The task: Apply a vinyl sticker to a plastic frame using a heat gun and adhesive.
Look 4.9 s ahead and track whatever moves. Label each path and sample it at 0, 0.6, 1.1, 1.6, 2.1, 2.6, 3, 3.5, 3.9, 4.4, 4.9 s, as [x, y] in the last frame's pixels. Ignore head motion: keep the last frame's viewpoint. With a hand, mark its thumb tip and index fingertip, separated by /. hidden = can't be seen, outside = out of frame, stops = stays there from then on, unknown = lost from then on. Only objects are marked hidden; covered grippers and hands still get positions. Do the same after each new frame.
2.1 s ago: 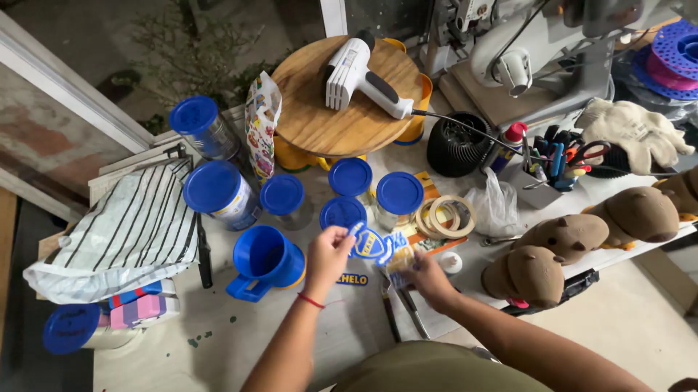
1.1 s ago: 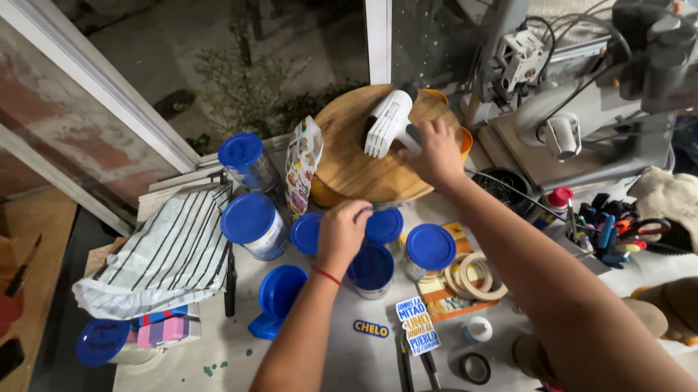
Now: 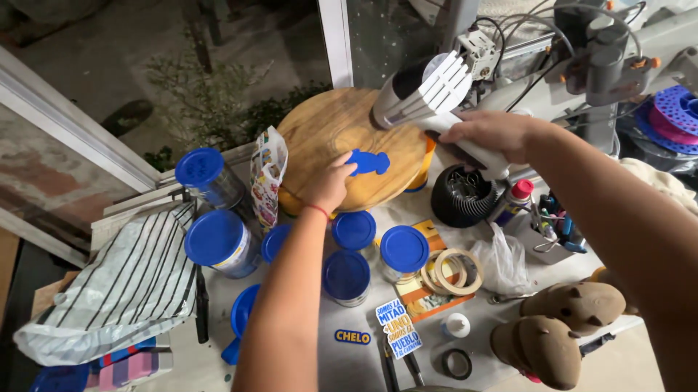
white and black heat gun: [431, 103] [422, 125] [414, 132] [397, 130] [381, 135] [381, 127] [386, 138] [417, 124] [394, 134] [382, 143] [397, 136]
left hand: [341, 179]/[358, 165] [345, 337]/[353, 334] [365, 365]/[372, 362] [370, 389]/[365, 354] outside/[365, 358] stops
right hand: [437, 141]/[438, 143] [436, 135]/[443, 169] [428, 145]/[431, 171] [411, 144]/[415, 164] [397, 152]/[404, 172] [390, 144]/[393, 159] [399, 152]/[403, 171] [428, 142]/[424, 153] [404, 146]/[413, 168] [395, 155]/[404, 177] [410, 152]/[415, 168]

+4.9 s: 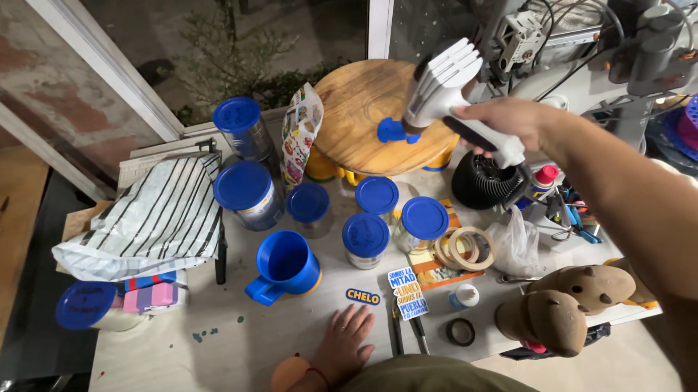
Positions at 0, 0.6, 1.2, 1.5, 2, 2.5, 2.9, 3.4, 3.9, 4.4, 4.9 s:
blue shield-shaped emblem: [395, 132] [395, 132] [395, 132] [395, 132] [395, 132] [395, 132] [404, 131] [407, 127] stops
white and black heat gun: [444, 94] [455, 98] [434, 95] [419, 92] [459, 90] [438, 93] [472, 91] [494, 71] [465, 81] [450, 74] [441, 78]
left hand: [372, 349]/[373, 317] [372, 347]/[373, 316] [374, 346]/[373, 315] [373, 349]/[373, 316] [374, 347]/[375, 316] [379, 346]/[386, 324] [393, 154]/[387, 151] [397, 128]/[393, 114] [399, 174]/[398, 182] [386, 334]/[367, 338] [392, 322]/[374, 327]
right hand: [454, 111]/[454, 129] [463, 114]/[462, 134] [446, 111]/[443, 127] [428, 108]/[425, 131] [469, 107]/[462, 122] [448, 111]/[445, 128] [483, 112]/[482, 139] [505, 95]/[499, 123] [473, 98]/[469, 123] [453, 90]/[451, 112] [446, 95]/[445, 118]

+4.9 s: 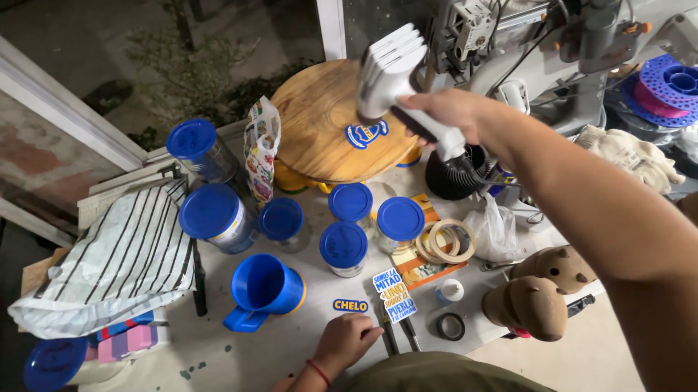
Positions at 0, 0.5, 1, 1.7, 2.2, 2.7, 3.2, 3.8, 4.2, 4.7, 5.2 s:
blue shield-shaped emblem: [366, 133] [366, 133] [366, 133] [381, 127] [382, 138] [372, 144] stops
white and black heat gun: [393, 82] [395, 102] [394, 102] [451, 78] [466, 66] [440, 79] [407, 99] [378, 105] [385, 99] [389, 107] [389, 110]
left hand: [381, 331]/[363, 339] [386, 322]/[366, 331] [388, 320]/[366, 329] [394, 165]/[373, 130] [374, 132]/[371, 129] [352, 136]/[333, 124] [374, 328]/[367, 337] [377, 339]/[370, 344] stops
right hand: [399, 99]/[403, 122] [409, 116]/[409, 141] [403, 122]/[403, 136] [454, 106]/[455, 125] [471, 98]/[468, 118] [448, 106]/[447, 130] [420, 115]/[420, 136] [390, 119]/[395, 143] [398, 116]/[401, 139] [403, 125]/[404, 145] [402, 133]/[405, 144]

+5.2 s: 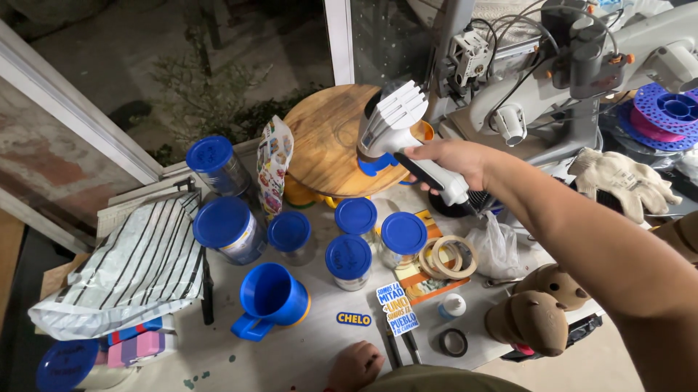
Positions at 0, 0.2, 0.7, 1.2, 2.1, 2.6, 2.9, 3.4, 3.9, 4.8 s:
blue shield-shaped emblem: [376, 164] [376, 164] [379, 157] [374, 157] [373, 187] [397, 217] [406, 224] [405, 236] [410, 243] [420, 249]
white and black heat gun: [393, 131] [393, 129] [429, 103] [408, 99] [374, 124] stops
white glue bottle with blue label: [452, 307] [452, 307] [452, 307] [452, 307] [452, 307] [452, 307] [452, 307] [452, 307] [452, 307] [467, 228]
left hand: [382, 358]/[374, 360] [381, 355]/[374, 359] [374, 161]/[356, 159] [367, 158]/[360, 148] [356, 192]/[355, 181] [374, 212]/[380, 199] [386, 215]/[391, 202] [364, 233]/[417, 220] [364, 230]/[411, 220] [379, 232]/[414, 213]
right hand: [405, 152]/[408, 162] [405, 153]/[406, 159] [437, 126]/[439, 118] [415, 123]/[427, 113] [392, 186]/[388, 181] [416, 213]/[415, 203] [423, 216]/[423, 205] [419, 242]/[421, 239] [449, 314]/[477, 286] [464, 236]/[475, 209]

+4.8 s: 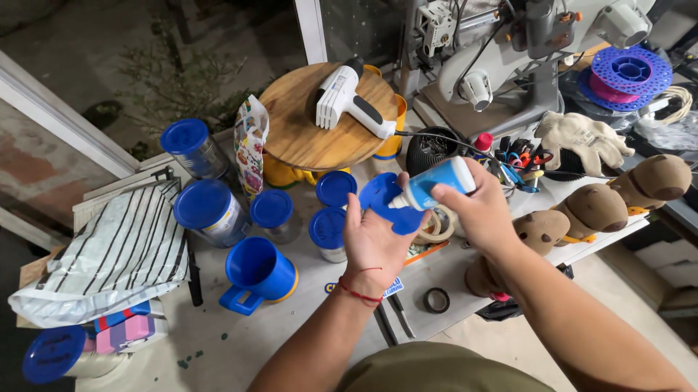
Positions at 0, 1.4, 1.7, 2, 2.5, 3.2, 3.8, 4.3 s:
blue shield-shaped emblem: [389, 203] [388, 264] [387, 271] [387, 271] [387, 271] [387, 271] [387, 271] [393, 259]
white glue bottle with blue label: [436, 184] [455, 225] [448, 234] [438, 222] [431, 218] [426, 231] [437, 229] [461, 237]
left hand: [352, 193]/[384, 172] [387, 274]/[378, 250] [420, 225]/[424, 201] [425, 200]/[434, 184] [422, 189]/[422, 178] [425, 212]/[414, 207] [373, 286]/[368, 275] [394, 269]/[376, 251]
right hand: [433, 191]/[443, 166] [468, 221]/[453, 220] [464, 223]/[438, 232] [445, 225]/[426, 217] [432, 219]/[422, 202] [418, 248]/[422, 215] [429, 245]/[434, 214] [454, 253]/[456, 225]

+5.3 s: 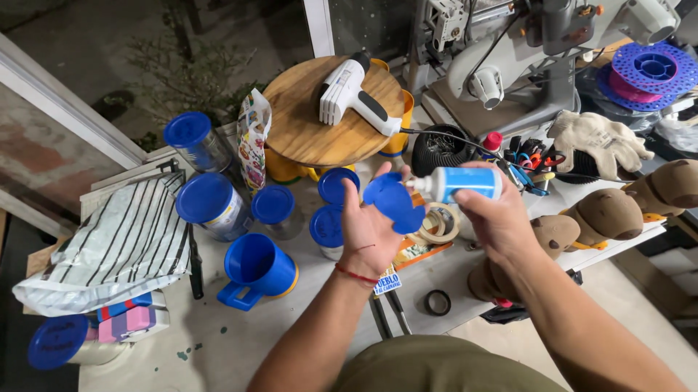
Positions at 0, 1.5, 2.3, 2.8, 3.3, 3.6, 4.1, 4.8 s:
blue shield-shaped emblem: [393, 203] [399, 204] [399, 204] [397, 202] [399, 199] [402, 201] [407, 205] [412, 203]
white glue bottle with blue label: [459, 184] [442, 175] [447, 178] [462, 176] [454, 201] [472, 189] [451, 159] [435, 164]
left hand: [341, 178]/[388, 162] [366, 174]/[399, 159] [368, 174]/[400, 160] [364, 172]/[398, 157] [362, 172]/[396, 156] [360, 171]/[397, 155] [367, 172]/[405, 157] [366, 170]/[403, 154]
right hand: [457, 194]/[463, 166] [428, 188]/[447, 161] [433, 190]/[450, 170] [450, 187]/[465, 165] [431, 213]/[449, 187] [452, 204]/[470, 178] [438, 171]/[457, 149] [416, 178]/[435, 151]

